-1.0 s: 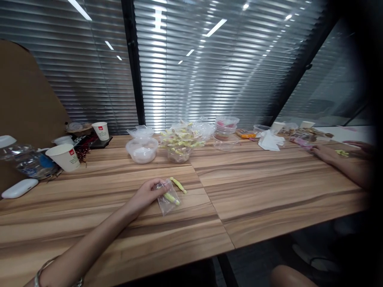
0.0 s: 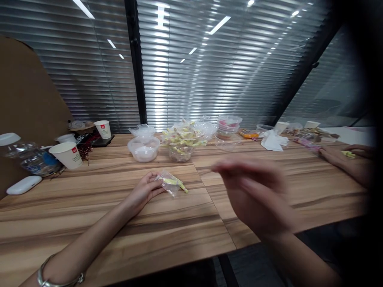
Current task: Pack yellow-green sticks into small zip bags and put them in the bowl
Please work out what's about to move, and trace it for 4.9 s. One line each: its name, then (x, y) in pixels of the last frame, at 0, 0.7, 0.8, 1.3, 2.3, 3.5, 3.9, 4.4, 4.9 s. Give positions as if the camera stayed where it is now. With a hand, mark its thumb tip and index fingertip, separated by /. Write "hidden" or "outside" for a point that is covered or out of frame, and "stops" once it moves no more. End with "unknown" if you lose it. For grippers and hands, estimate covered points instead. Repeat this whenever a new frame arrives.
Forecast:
small clear zip bag with yellow-green contents: (170, 184) (169, 182) (168, 183) (173, 195) (170, 192) (167, 194) (167, 193) stops
yellow-green stick: (181, 185) (182, 176) (182, 172) (181, 176) (184, 174) (184, 177) (176, 178) (181, 176) (182, 178)
left hand: (164, 179)/(163, 176) (161, 179)/(159, 178) (162, 179)/(160, 179) (169, 185)/(169, 186) (167, 184)/(168, 178) (167, 183)/(167, 179) (165, 180)/(165, 173) (168, 188)/(167, 177) (168, 188)/(169, 177)
right hand: (213, 174)/(196, 165) (188, 174)/(184, 170) (189, 171)/(186, 168) (189, 169)/(189, 173) (190, 169)/(189, 166) (184, 179)/(180, 172) (184, 177)/(180, 174) (188, 174)/(185, 171) (187, 174)/(185, 172)

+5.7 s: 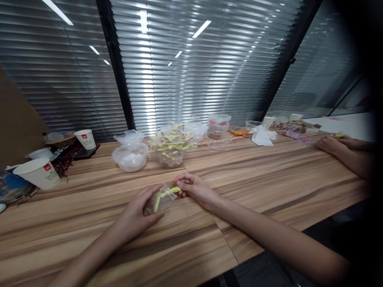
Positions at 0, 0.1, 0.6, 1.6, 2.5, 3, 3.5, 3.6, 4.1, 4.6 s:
small clear zip bag with yellow-green contents: (159, 200) (159, 200) (159, 199) (160, 199) (159, 202) (160, 204) (159, 204) (158, 203) (164, 202) (166, 208)
yellow-green stick: (172, 191) (171, 191) (166, 196) (164, 196) (161, 200) (159, 203) (158, 204) (158, 203) (164, 202) (165, 208)
left hand: (164, 211)/(164, 185) (163, 209)/(163, 185) (159, 208)/(160, 185) (162, 207)/(160, 186) (161, 209)/(162, 186) (160, 212)/(162, 187) (161, 209)/(161, 186) (161, 208)/(161, 186) (157, 196)/(158, 182) (163, 208)/(161, 192)
right hand: (178, 184)/(176, 182) (177, 185)/(175, 183) (175, 197)/(170, 189) (174, 193)/(175, 191) (172, 199)/(170, 196) (172, 204)/(174, 201) (172, 202)/(169, 203) (172, 206)/(169, 202) (173, 194)/(172, 190) (172, 198)/(172, 194)

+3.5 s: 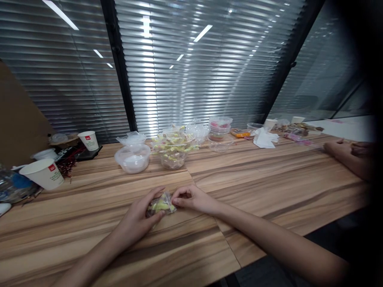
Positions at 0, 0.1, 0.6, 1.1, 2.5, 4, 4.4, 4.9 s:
small clear zip bag with yellow-green contents: (161, 206) (160, 204) (166, 204) (168, 210) (168, 218) (170, 218) (171, 215) (174, 218)
yellow-green stick: (160, 206) (160, 205) (166, 203) (167, 210) (168, 215) (170, 219) (171, 217) (173, 218)
left hand: (163, 211)/(163, 188) (163, 210)/(163, 188) (159, 197)/(160, 184) (165, 210)/(163, 193) (167, 214)/(170, 198) (169, 214)/(168, 206) (165, 206)/(165, 204) (167, 207)/(166, 211)
right hand: (174, 204)/(171, 205) (174, 208)/(171, 204) (175, 196)/(173, 192) (174, 199)/(174, 196) (173, 200)/(172, 196) (173, 202)/(172, 195) (174, 200)/(175, 193) (175, 195)/(175, 194)

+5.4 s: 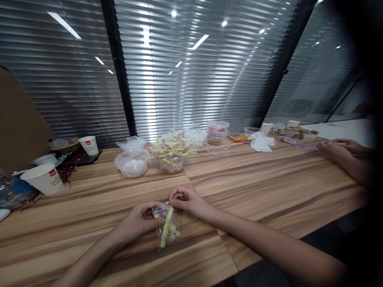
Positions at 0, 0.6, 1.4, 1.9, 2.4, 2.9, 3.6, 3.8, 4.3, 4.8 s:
yellow-green stick: (167, 226) (167, 229) (168, 222) (167, 223) (166, 222) (165, 226) (167, 232) (166, 235) stops
left hand: (167, 220)/(170, 211) (168, 221)/(172, 212) (164, 205)/(163, 195) (164, 205)/(163, 197) (164, 205)/(163, 196) (166, 207)/(165, 211) (167, 211)/(162, 219) (168, 212)/(162, 220) (168, 213)/(163, 220) (168, 214)/(165, 221)
right hand: (171, 203)/(171, 202) (170, 202)/(170, 201) (170, 204)/(169, 196) (170, 205)/(169, 198) (170, 205)/(170, 200) (170, 206)/(169, 199) (169, 213)/(168, 211) stops

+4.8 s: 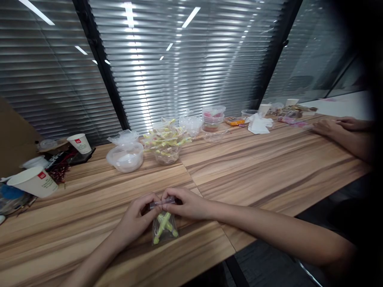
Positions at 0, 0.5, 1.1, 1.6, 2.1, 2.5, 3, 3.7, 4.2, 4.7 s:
small clear zip bag with yellow-green contents: (164, 224) (166, 218) (167, 218) (166, 208) (170, 213) (155, 191) (159, 190) stops
yellow-green stick: (162, 227) (164, 221) (165, 221) (165, 211) (168, 217) (156, 193) (160, 189) (158, 187) stops
left hand: (164, 206)/(162, 212) (162, 200)/(162, 207) (163, 202)/(161, 210) (157, 196)/(153, 205) (163, 201)/(160, 210) (148, 188)/(149, 194) (156, 193)/(158, 188) (152, 191)/(151, 198) (161, 198)/(158, 194) (152, 191)/(154, 199)
right hand: (164, 207)/(165, 206) (165, 202)/(166, 202) (164, 202)/(167, 203) (167, 190)/(170, 195) (166, 194)/(170, 198) (165, 194)/(163, 191) (168, 183)/(168, 189) (167, 187)/(165, 184) stops

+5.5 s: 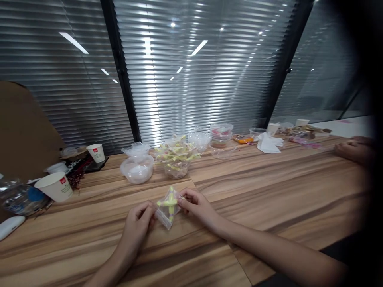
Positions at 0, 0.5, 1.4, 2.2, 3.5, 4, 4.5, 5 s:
small clear zip bag with yellow-green contents: (169, 206) (169, 209) (185, 135) (182, 144) hidden hidden hidden hidden
left hand: (156, 204)/(153, 220) (131, 196)/(132, 213) (134, 196)/(136, 211) stops
right hand: (178, 201)/(176, 202) (184, 200)/(184, 205) (194, 133)/(196, 128) (192, 139)/(189, 134) (146, 179)/(144, 179) unknown

